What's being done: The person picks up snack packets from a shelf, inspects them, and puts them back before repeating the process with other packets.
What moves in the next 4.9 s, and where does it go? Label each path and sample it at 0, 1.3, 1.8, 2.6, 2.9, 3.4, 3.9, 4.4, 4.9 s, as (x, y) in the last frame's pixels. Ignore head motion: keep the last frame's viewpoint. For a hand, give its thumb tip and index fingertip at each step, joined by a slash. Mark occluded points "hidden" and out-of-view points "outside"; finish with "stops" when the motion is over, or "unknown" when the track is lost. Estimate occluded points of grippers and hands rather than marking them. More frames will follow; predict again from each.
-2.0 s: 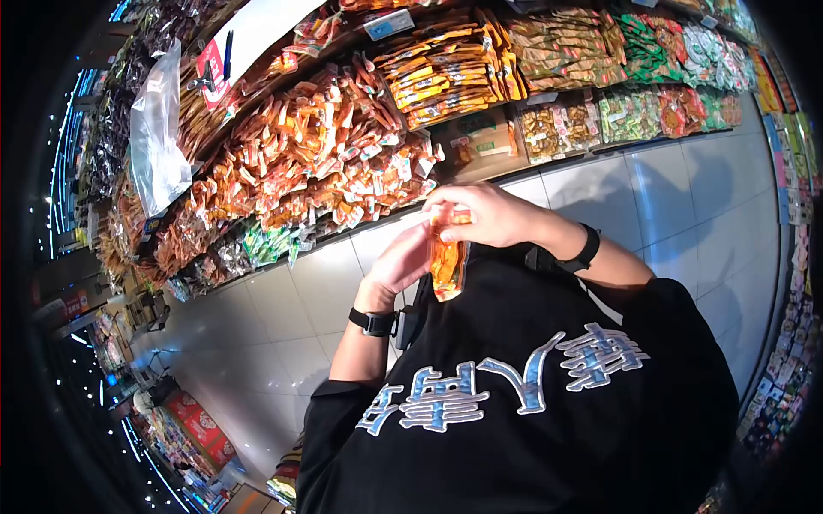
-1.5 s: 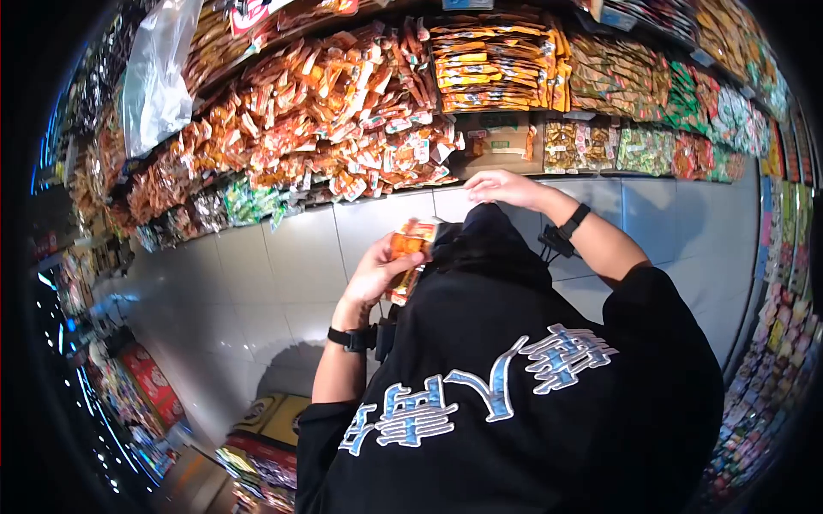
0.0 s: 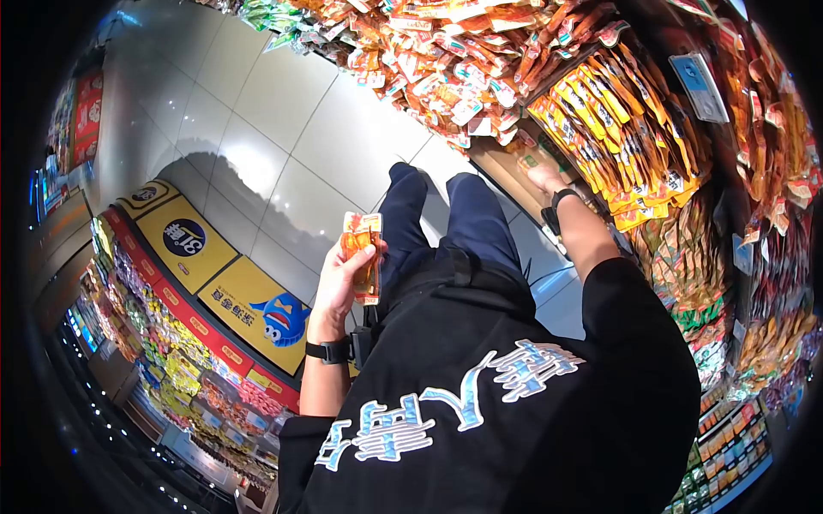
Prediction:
small stack of orange snack packets: (364, 254) (273, 178) (190, 187) (133, 241) (144, 202) (165, 213) (303, 274) (314, 350) (376, 339)
single orange snack packet: (526, 154) (488, 186) (149, 155) (73, 242) (93, 273) (142, 294) (357, 437) (384, 461) (426, 418)
left hand: (372, 249)/(374, 236) (279, 174)/(288, 156) (178, 177)/(201, 155) (128, 266)/(142, 210) (143, 225)/(150, 176) (158, 231)/(170, 171) (312, 312)/(315, 227) (322, 389)/(334, 307) (375, 361)/(375, 277)
right hand: (522, 166)/(533, 169) (520, 206)/(513, 188) (198, 158)/(197, 139) (105, 227)/(121, 182) (130, 244)/(128, 204) (194, 258)/(182, 220) (394, 356)/(422, 330) (420, 391)/(451, 368) (447, 369)/(444, 294)

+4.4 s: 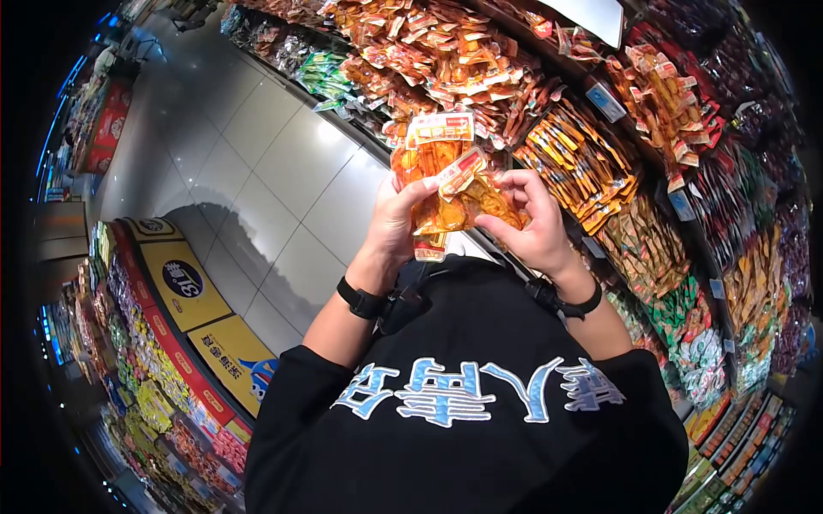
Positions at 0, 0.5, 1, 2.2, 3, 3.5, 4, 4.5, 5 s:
small stack of orange snack packets: (431, 167) (454, 191) (474, 191) (396, 249) (439, 238) (379, 286) (379, 329) (504, 221) (493, 208)
single orange snack packet: (481, 191) (493, 186) (498, 186) hidden hidden hidden hidden hidden hidden
left hand: (436, 178)/(443, 152) (457, 191)/(454, 162) (475, 201)/(462, 168) (404, 254)/(392, 247) (444, 232)/(437, 215) (352, 288)/(368, 274) (372, 332)/(380, 318) (427, 324)/(432, 315) (447, 329)/(451, 324)
right hand: (481, 219)/(500, 185) (497, 192)/(490, 162) (495, 192)/(489, 180) (506, 216)/(510, 204) (454, 243)/(443, 231) (386, 291)/(383, 282) (375, 332)/(370, 322) (505, 230)/(512, 222) (493, 226)/(495, 212)

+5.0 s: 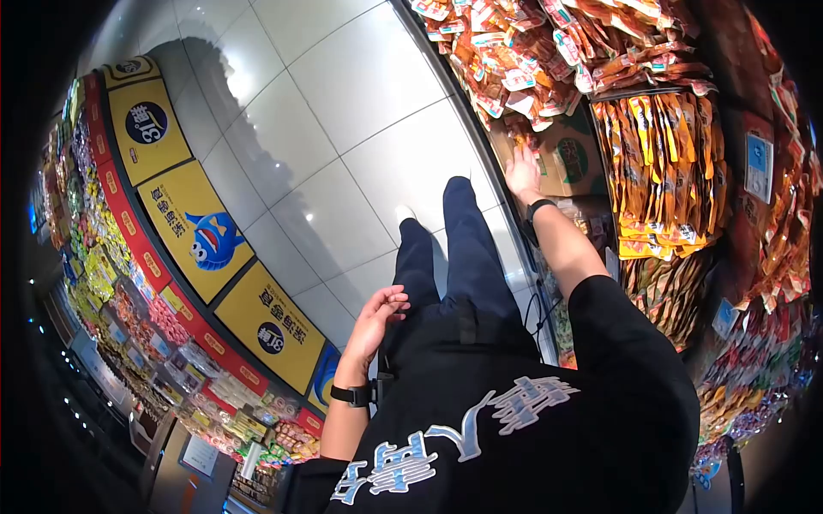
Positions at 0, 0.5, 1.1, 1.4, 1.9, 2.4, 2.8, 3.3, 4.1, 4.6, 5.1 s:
left hand: (395, 301)/(403, 289) (376, 294)/(385, 278) (272, 164)/(297, 144) (195, 60)/(219, 49) outside unknown
right hand: (509, 162)/(519, 146) (511, 153)/(511, 159) (501, 78)/(505, 67) outside outside unknown

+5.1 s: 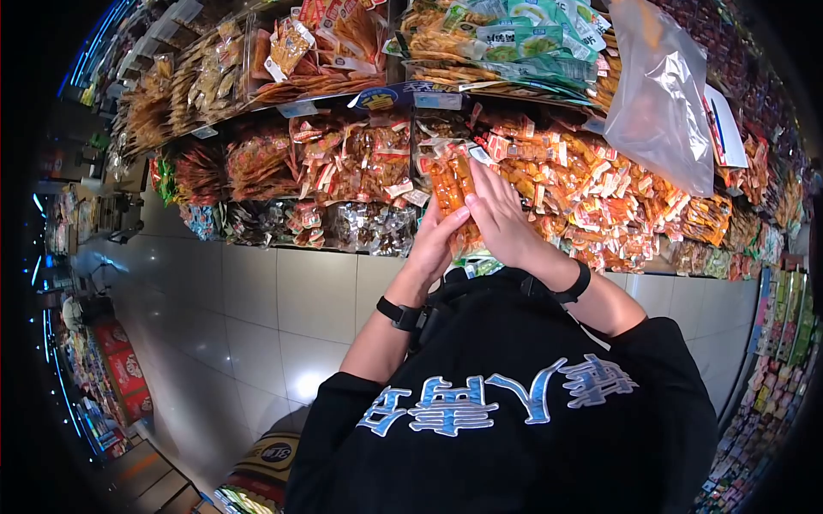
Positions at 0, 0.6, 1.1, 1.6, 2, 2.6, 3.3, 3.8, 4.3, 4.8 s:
bunch of orange snack packets with red-white tops: (453, 193) (427, 229) (421, 241) (427, 243) (422, 245) (421, 249) (437, 237) (567, 270) (681, 321) (690, 277)
handful of orange snack packets: hidden hidden hidden (517, 156) (517, 156) (512, 147) (515, 203) (622, 278) (700, 347) (698, 301)
left hand: (464, 208)/(462, 182) (434, 225)/(441, 213) (427, 245)/(432, 231) (436, 249)/(442, 234) (430, 253)/(435, 236) (429, 256)/(434, 240) (453, 247)/(452, 226) (591, 286)/(587, 259) (690, 338)/(692, 324) (704, 285)/(702, 266)
right hand: (473, 200)/(480, 162) (501, 139)/(504, 124) (506, 127)/(507, 113) (521, 170)/(524, 142) (524, 162)/(523, 143) (517, 141)/(512, 126) (509, 200)/(503, 170) (617, 278)/(612, 256) (705, 341)/(703, 329) (698, 298)/(698, 291)

